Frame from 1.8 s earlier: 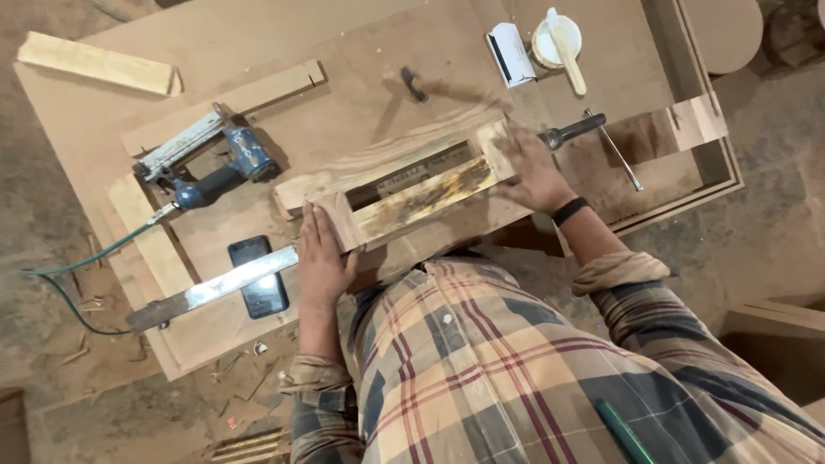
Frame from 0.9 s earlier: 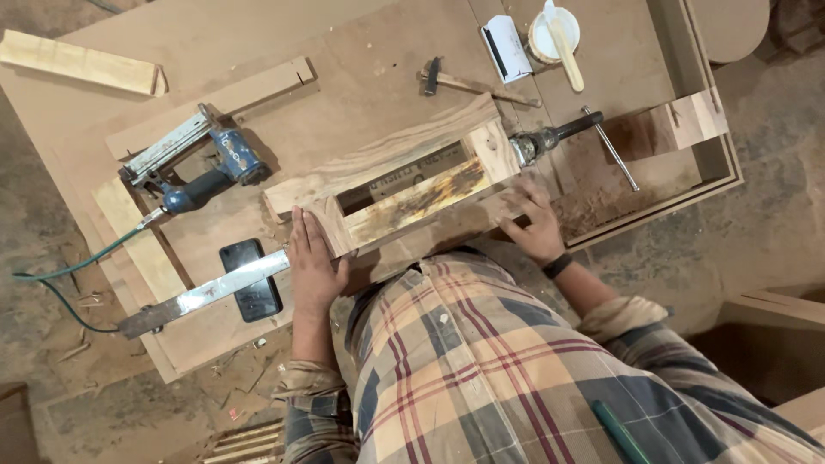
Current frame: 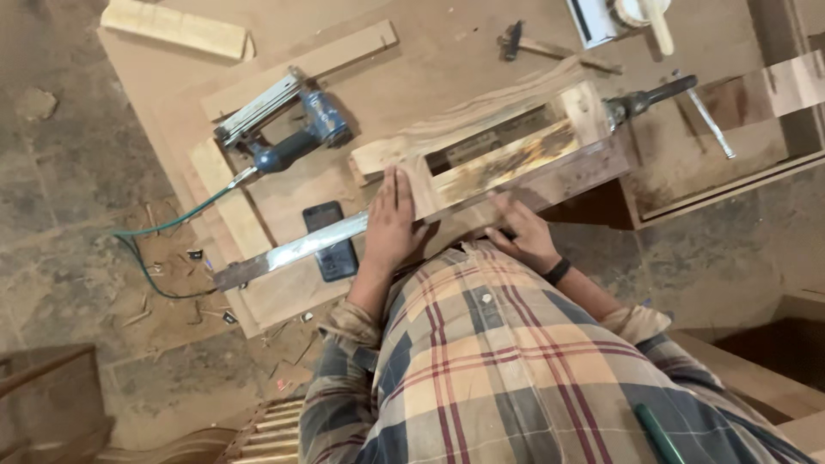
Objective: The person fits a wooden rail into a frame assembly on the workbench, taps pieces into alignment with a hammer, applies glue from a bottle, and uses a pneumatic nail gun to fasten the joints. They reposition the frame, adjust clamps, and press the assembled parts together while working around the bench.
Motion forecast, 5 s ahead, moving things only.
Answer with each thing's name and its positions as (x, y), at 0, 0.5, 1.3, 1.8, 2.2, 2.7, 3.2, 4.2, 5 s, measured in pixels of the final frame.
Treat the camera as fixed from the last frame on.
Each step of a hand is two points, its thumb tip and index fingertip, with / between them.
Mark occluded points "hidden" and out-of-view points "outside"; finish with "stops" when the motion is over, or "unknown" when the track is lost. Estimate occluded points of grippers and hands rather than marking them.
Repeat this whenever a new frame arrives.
blue pneumatic nail gun: (286, 125) (286, 125) (286, 125) (286, 125) (286, 125) (286, 125) (286, 125) (524, 113) (567, 175)
green air hose: (135, 235) (135, 235) (135, 235) (135, 235) (135, 235) (135, 235) (135, 235) hidden (642, 284)
left hand: (428, 226)/(398, 172) (420, 226)/(403, 169) (436, 231)/(396, 175) (456, 223)/(390, 178) (411, 180)/(374, 168) (406, 169)/(376, 161) (404, 172)/(381, 157) (486, 232)/(477, 182) (330, 268)/(315, 260)
right hand: (489, 232)/(493, 193) (444, 248)/(445, 191) (485, 224)/(472, 198) (593, 154)/(601, 161) (576, 87)/(574, 67) (580, 108)/(574, 98) (585, 98)/(579, 105) (495, 167)/(511, 133) (563, 205)/(585, 210)

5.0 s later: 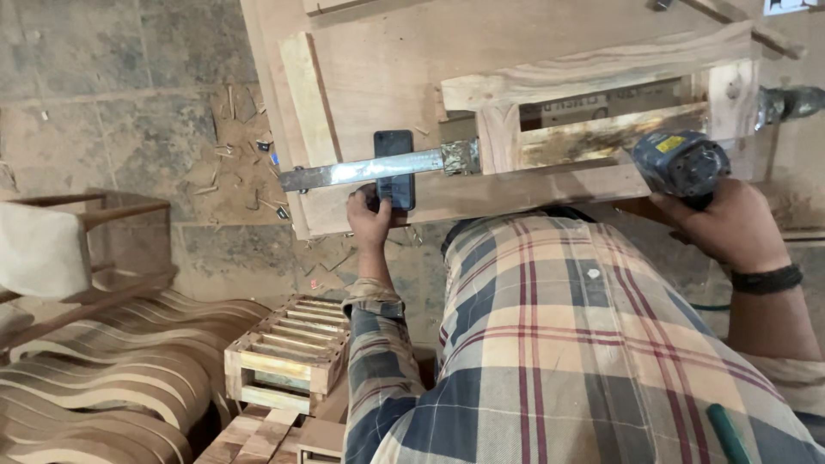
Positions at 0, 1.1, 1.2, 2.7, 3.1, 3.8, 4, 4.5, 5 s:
blue pneumatic nail gun: (677, 168) (588, 157) (587, 157) (783, 146) (782, 143) (783, 165) (782, 170) (746, 70) (388, 19)
green air hose: (709, 307) (682, 261) (679, 259) (767, 305) (776, 302) (777, 318) (774, 327) (518, 199) (356, 117)
left hand: (386, 196)/(374, 184) (515, 179)/(511, 119) (514, 181)/(512, 119) (519, 156)/(506, 118) (523, 169)/(507, 116) (528, 177)/(510, 115) (533, 179)/(513, 115) (558, 207)/(549, 168) (359, 125)/(360, 118)
right hand: (658, 199)/(680, 211) (595, 179)/(613, 177) (595, 180)/(611, 175) (801, 137)/(779, 174) (803, 138)/(785, 175) (799, 168)/(784, 197) (799, 174)/(779, 210) outside/(761, 70) (421, 9)/(407, 31)

